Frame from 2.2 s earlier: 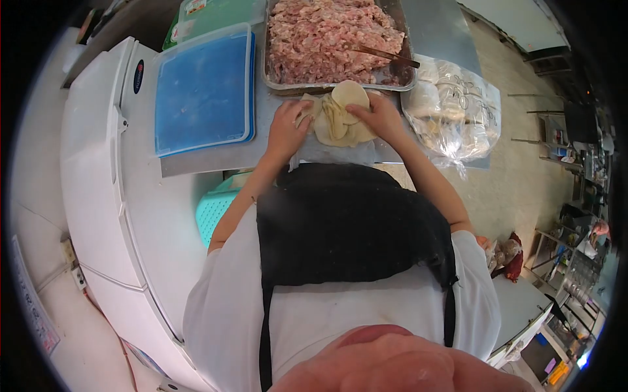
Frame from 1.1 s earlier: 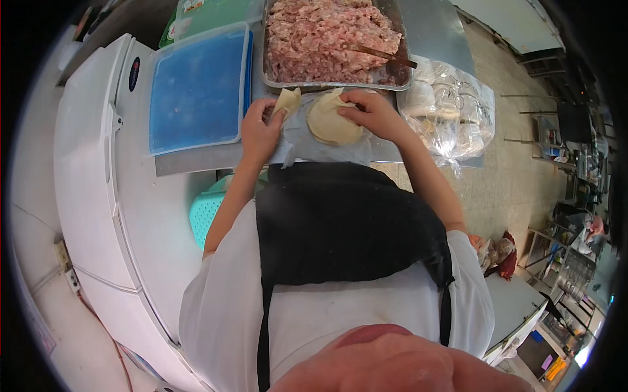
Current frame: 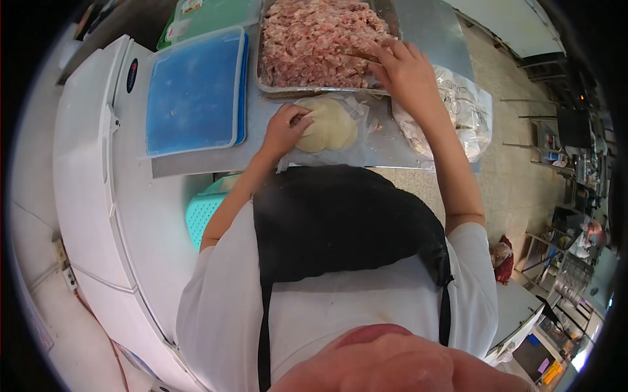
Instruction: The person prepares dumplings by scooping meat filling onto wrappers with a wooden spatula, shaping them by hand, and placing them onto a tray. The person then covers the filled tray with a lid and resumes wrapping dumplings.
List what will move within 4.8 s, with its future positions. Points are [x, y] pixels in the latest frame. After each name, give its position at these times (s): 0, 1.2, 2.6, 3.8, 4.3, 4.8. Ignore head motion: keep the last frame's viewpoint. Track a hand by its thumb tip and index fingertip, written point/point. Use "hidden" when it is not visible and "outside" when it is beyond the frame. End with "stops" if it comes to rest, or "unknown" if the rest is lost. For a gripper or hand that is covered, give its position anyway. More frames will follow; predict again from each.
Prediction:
wooden spatula: [373, 59] [394, 74] [375, 82] [359, 39] [367, 65] [367, 54]
round wrapper / meat dumpling: [314, 131] [399, 114] [279, 103] [298, 32] [335, 58] [317, 48]
left hand: [310, 122]/[308, 113] [379, 116]/[384, 104] [265, 93]/[273, 84] [270, 10]/[294, 5] [352, 75]/[354, 53] [337, 59]/[323, 51]
right hand: [374, 65]/[377, 55] [410, 111]/[410, 107] [379, 86]/[387, 91] [385, 50]/[378, 40] [401, 77]/[391, 68] [401, 66]/[398, 59]

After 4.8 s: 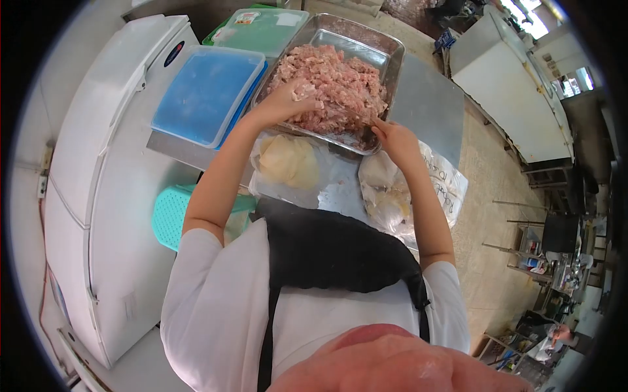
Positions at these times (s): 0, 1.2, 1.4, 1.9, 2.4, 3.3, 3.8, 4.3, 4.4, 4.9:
wooden spatula: [351, 112] [301, 99] [330, 125] [339, 131] [342, 136] [349, 126] [336, 121] [342, 100] [326, 95] [326, 102]
round wrapper / meat dumpling: [303, 91] [235, 70] [245, 63] [258, 60] stops
round wrapper / meat dumpling: hidden hidden hidden hidden hidden [292, 156] [286, 150] [291, 99] [305, 85] [296, 84]
left hand: [315, 105]/[310, 96] [233, 82]/[241, 66] [245, 71]/[249, 51] [258, 66]/[259, 42] [280, 129]/[282, 120] [294, 156]/[294, 152] [295, 143]/[300, 144] [280, 81]/[298, 83] [287, 62]/[310, 65] [268, 53]/[306, 64]
right hand: [375, 128]/[376, 122] [307, 122]/[317, 117] [330, 157]/[333, 153] [348, 155]/[353, 156] [352, 144]/[353, 147] [364, 128]/[368, 134] [340, 125]/[351, 129] [342, 104]/[338, 109] [331, 104]/[328, 109] [348, 120]/[350, 108]

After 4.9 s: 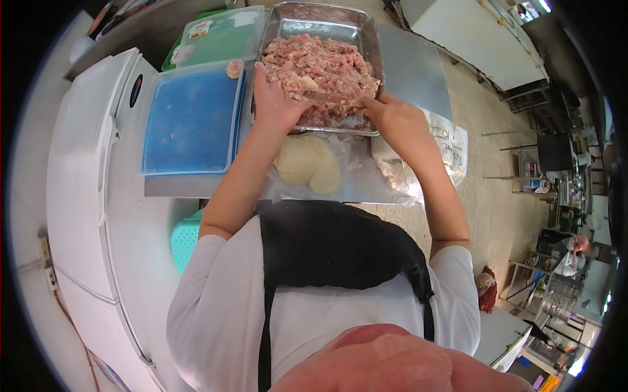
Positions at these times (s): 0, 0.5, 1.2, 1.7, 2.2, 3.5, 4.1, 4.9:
wooden spatula: [339, 99] [375, 123] [344, 91] [350, 107] [367, 95] [337, 109] [367, 113] [359, 110]
round wrapper / meat dumpling: [298, 86] [273, 87] [302, 90] [320, 93] [313, 102] [223, 70] stops
round wrapper / meat dumpling: [325, 179] [325, 179] [325, 179] [325, 179] [325, 179] [325, 179] [325, 179] [321, 159]
left hand: [260, 61]/[300, 62] [285, 97]/[274, 70] [319, 103]/[309, 94] [334, 111]/[334, 85] [332, 119]/[325, 95] [226, 73]/[216, 47] [296, 104]/[297, 91] [325, 155]/[323, 155]
right hand: [366, 113]/[364, 99] [383, 118]/[394, 119] [374, 99]/[371, 90] [375, 120]/[369, 110] [397, 112]/[392, 102] [350, 121]/[353, 125] [380, 119]/[381, 123] [367, 113]/[374, 114]

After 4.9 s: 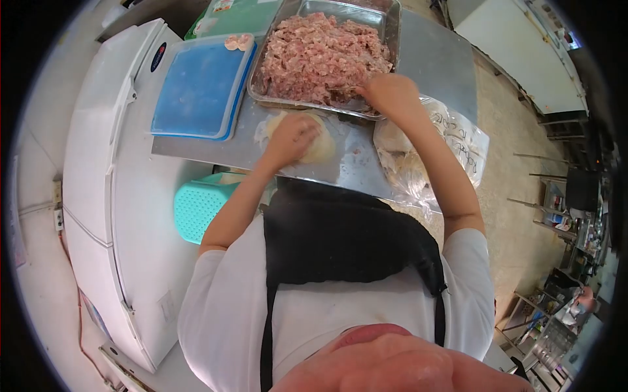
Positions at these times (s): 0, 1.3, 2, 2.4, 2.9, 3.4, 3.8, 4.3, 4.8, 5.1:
wooden spatula: [357, 89] [297, 87] [325, 67] [362, 51] [376, 44] [362, 58] [351, 54] [314, 69] [333, 73] [307, 71]
round wrapper / meat dumpling: [312, 137] [231, 59] [290, 51] [310, 47] [318, 38] [317, 48] [311, 57] [287, 52] [266, 44] [259, 38]
left hand: [315, 133]/[314, 133] [215, 52]/[226, 47] [247, 35]/[290, 32] [302, 37]/[306, 25] [320, 40]/[321, 22] [341, 64]/[339, 38] [325, 72]/[319, 51] [298, 70]/[302, 47] [272, 62]/[286, 44] [267, 52]/[271, 44]
right hand: [365, 94]/[374, 96] [306, 86]/[316, 100] [349, 84]/[351, 75] [380, 62]/[379, 63] [404, 61]/[392, 71] [392, 73]/[385, 68] [375, 74]/[376, 65] [336, 85]/[336, 75] [355, 87]/[365, 85] [300, 83]/[316, 87]

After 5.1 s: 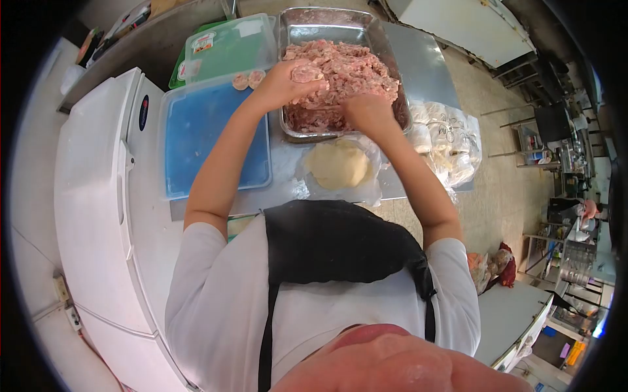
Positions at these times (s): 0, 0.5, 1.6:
wooden spatula: [341, 102] [362, 117] [362, 100]
left hand: [325, 90]/[315, 80] [310, 92]/[306, 74] [324, 103]/[325, 81]
right hand: [339, 114]/[352, 115] [360, 115]/[373, 118] [388, 112]/[390, 109]

